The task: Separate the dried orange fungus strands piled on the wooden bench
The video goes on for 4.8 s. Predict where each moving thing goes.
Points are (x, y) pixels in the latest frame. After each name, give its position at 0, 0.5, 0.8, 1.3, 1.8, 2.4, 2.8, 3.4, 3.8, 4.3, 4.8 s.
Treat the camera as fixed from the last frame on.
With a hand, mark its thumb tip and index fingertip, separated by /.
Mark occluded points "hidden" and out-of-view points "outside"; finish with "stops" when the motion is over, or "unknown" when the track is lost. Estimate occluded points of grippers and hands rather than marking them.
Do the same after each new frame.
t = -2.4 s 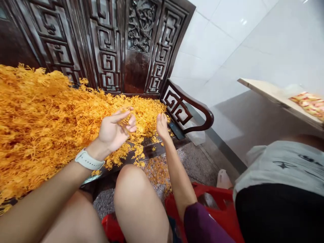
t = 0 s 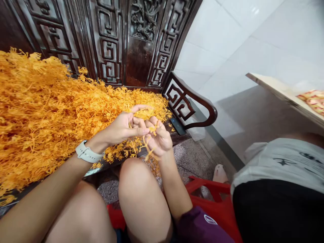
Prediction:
branching orange strand: (145, 135) (132, 137) (137, 144) (144, 140) (149, 133) (145, 138) (143, 142) (141, 137) (144, 139) (138, 146) (133, 129)
left hand: (150, 133)/(152, 116) (141, 127)/(146, 105) (144, 132)/(147, 106) (148, 121)/(150, 112) (148, 118)/(147, 114) (150, 126)/(141, 120) (148, 121)/(140, 121) (145, 118)/(139, 116) (147, 120)/(139, 124) (149, 116)/(132, 127) (130, 101)/(130, 115)
right hand: (154, 125)/(152, 126) (177, 122)/(172, 120) (160, 112)/(156, 110) (146, 116)/(146, 118) (146, 120)/(149, 114) (147, 120)/(147, 122) (146, 122)/(146, 123) (148, 121)/(146, 119) (146, 119)/(146, 121) (145, 122)/(145, 128) (167, 125)/(158, 124)

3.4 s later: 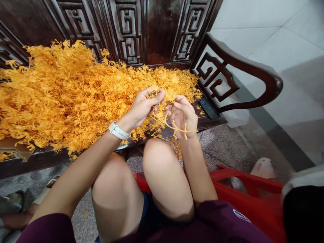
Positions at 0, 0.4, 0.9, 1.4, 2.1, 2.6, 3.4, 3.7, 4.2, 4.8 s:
branching orange strand: (165, 118) (168, 120) (163, 127) (157, 109) (162, 119) (166, 121) (159, 132) (153, 137) (158, 134) (165, 124)
left hand: (170, 96)/(163, 96) (173, 99)/(164, 104) (175, 93)/(156, 108) (153, 78)/(154, 95) (174, 104)/(162, 111) (171, 91)/(165, 103) (173, 99)/(163, 109) (160, 81)/(156, 93) (177, 109)/(171, 109) (175, 112)/(170, 111)
right hand: (174, 100)/(172, 99) (171, 98)/(171, 101) (170, 101)/(170, 108) (199, 102)/(186, 104) (165, 90)/(162, 91) (180, 85)/(172, 92) (183, 90)/(171, 100) (216, 92)/(195, 104) (186, 91)/(187, 89) (178, 92)/(175, 90)

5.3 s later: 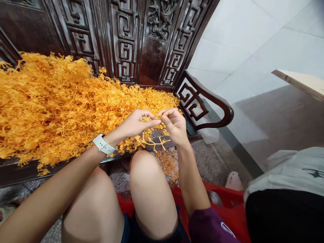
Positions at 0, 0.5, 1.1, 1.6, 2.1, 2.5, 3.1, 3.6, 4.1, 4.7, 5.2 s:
branching orange strand: (150, 137) (138, 147) (133, 162) (132, 161) (136, 145) (139, 116) (161, 112) (139, 96) (151, 35) (125, 71) (152, 94)
left hand: (161, 124)/(155, 123) (156, 134)/(149, 136) (148, 152)/(141, 149) (158, 151)/(144, 152) (150, 112)/(143, 124) (141, 101)/(148, 104) (170, 114)/(167, 104) (147, 87)/(147, 92) (128, 24)/(135, 44) (137, 78)/(127, 65) (159, 102)/(155, 91)
right hand: (160, 118)/(161, 118) (160, 129)/(161, 127) (177, 109)/(173, 107) (156, 132)/(159, 132) (198, 158)/(190, 151) (178, 110)/(178, 109) (170, 111)/(166, 110) (180, 154)/(171, 158) (165, 98)/(162, 90) (167, 97)/(164, 98) (175, 97)/(173, 98)

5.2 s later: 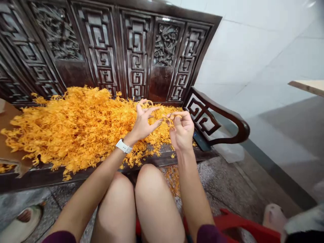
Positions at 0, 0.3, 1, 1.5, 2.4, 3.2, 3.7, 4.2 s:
branching orange strand: (158, 115) (144, 104) (151, 105) (153, 124) (146, 121) (154, 125) (157, 127) (157, 128)
left hand: (164, 122)/(161, 112) (148, 117)/(151, 120) (147, 114)/(147, 121) (155, 126)/(149, 131) (148, 121)/(146, 122) (152, 134)/(156, 118) (158, 127)/(161, 129) (161, 127)/(160, 130)
right hand: (176, 118)/(177, 118) (177, 141)/(175, 143) (157, 121)/(157, 111) (152, 128)/(153, 130) (173, 121)/(173, 118) (160, 119)/(156, 124) (160, 126)/(157, 131) (157, 131)/(157, 135)

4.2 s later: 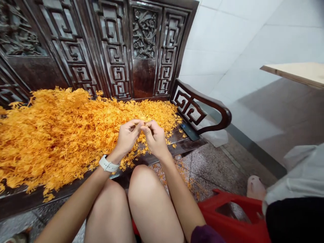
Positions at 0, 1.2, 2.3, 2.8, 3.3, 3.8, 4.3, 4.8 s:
branching orange strand: (143, 124) (138, 130) (135, 123) (122, 89) (136, 92) (141, 132) (141, 134) (119, 118)
left hand: (146, 122)/(146, 125) (144, 133)/(141, 139) (136, 106)/(140, 103) (104, 85)/(114, 82) (118, 87)/(129, 85) (147, 120)/(146, 119) (136, 133)/(140, 134) (128, 114)/(126, 121)
right hand: (143, 127)/(144, 130) (135, 122)/(146, 130) (135, 133)/(135, 132) (137, 193)/(128, 199) (149, 129)/(150, 118) (151, 126)/(151, 133) (146, 138)/(153, 144) (178, 152)/(172, 152)

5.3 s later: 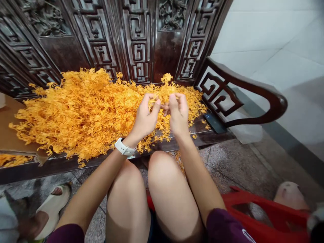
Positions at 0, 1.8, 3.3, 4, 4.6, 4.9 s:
branching orange strand: (161, 101) (140, 105) (161, 128) (157, 134) (159, 126) (161, 127)
left hand: (162, 100)/(158, 101) (147, 98)/(145, 105) (168, 126)/(157, 130) (163, 132)/(160, 136) (159, 119)/(155, 127) (169, 115)/(169, 116)
right hand: (173, 96)/(170, 100) (194, 128)/(206, 137) (165, 120)/(168, 121) (185, 115)/(174, 125) unknown

